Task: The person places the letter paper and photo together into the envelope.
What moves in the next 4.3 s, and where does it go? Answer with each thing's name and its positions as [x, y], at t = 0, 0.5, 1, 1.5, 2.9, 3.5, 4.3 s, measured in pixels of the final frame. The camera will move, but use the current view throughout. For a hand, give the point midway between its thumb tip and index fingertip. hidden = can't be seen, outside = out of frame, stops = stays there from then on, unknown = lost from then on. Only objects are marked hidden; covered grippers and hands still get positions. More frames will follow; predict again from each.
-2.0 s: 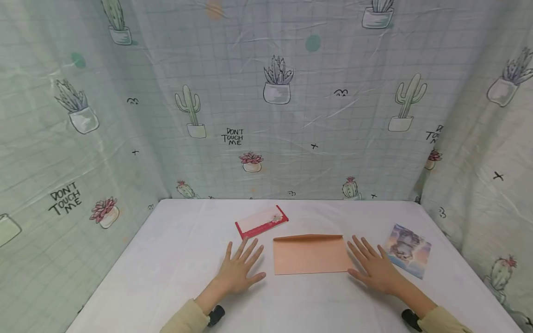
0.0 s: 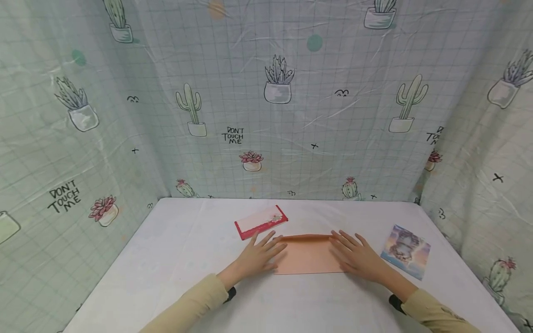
right hand: [334, 254] [330, 254] [328, 254] [327, 253] [323, 242] stops

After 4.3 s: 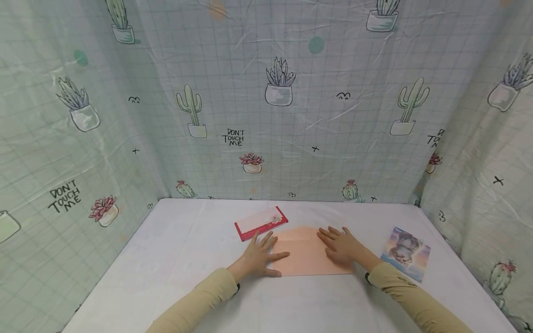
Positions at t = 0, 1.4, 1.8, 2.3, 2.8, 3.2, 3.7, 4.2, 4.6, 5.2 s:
right hand: [321, 242] [339, 242] [355, 240] [371, 239] [387, 239] [398, 237] [410, 233] [411, 233] [409, 237] [408, 244]

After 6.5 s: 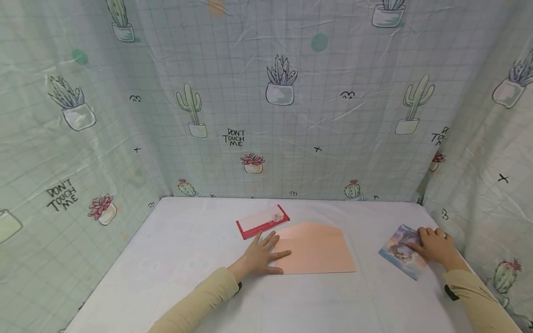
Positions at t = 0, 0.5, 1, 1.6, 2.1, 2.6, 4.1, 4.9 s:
kitten photo: [406, 252] [408, 257] [408, 256] [403, 245] [400, 242] [388, 227] [347, 219] [348, 221]
right hand: [413, 241] [420, 244] [420, 237] [405, 220] [402, 217] [406, 213] [372, 215] [371, 214]

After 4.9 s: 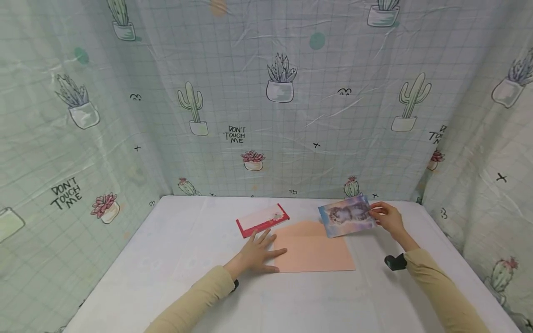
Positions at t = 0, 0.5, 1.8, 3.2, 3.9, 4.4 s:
kitten photo: [347, 216] [340, 220] [323, 223] [313, 227] [310, 228] [313, 232]
right hand: [369, 210] [360, 209] [342, 212] [328, 215] [328, 217] [332, 221]

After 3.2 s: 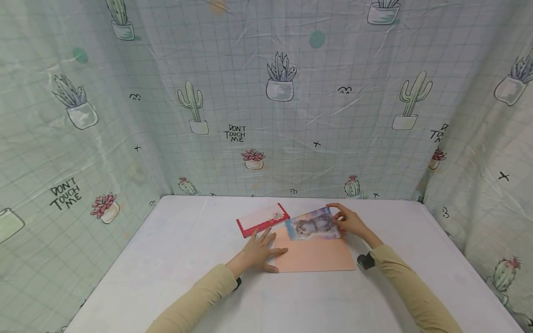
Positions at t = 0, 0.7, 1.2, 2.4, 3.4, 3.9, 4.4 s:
kitten photo: [313, 226] [311, 227] [313, 230] [314, 232] [312, 236] stops
right hand: [328, 214] [328, 216] [333, 220] [330, 225] [329, 231] [329, 233] [330, 237]

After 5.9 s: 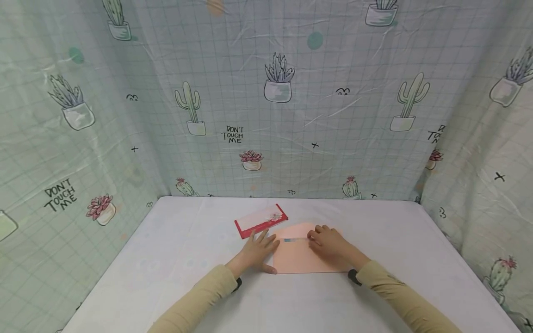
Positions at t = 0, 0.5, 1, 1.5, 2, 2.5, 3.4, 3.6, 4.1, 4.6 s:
right hand: [308, 243] [301, 245] [301, 247] [301, 247] [304, 248] [305, 247] [303, 237] [299, 229] [288, 221] [279, 212]

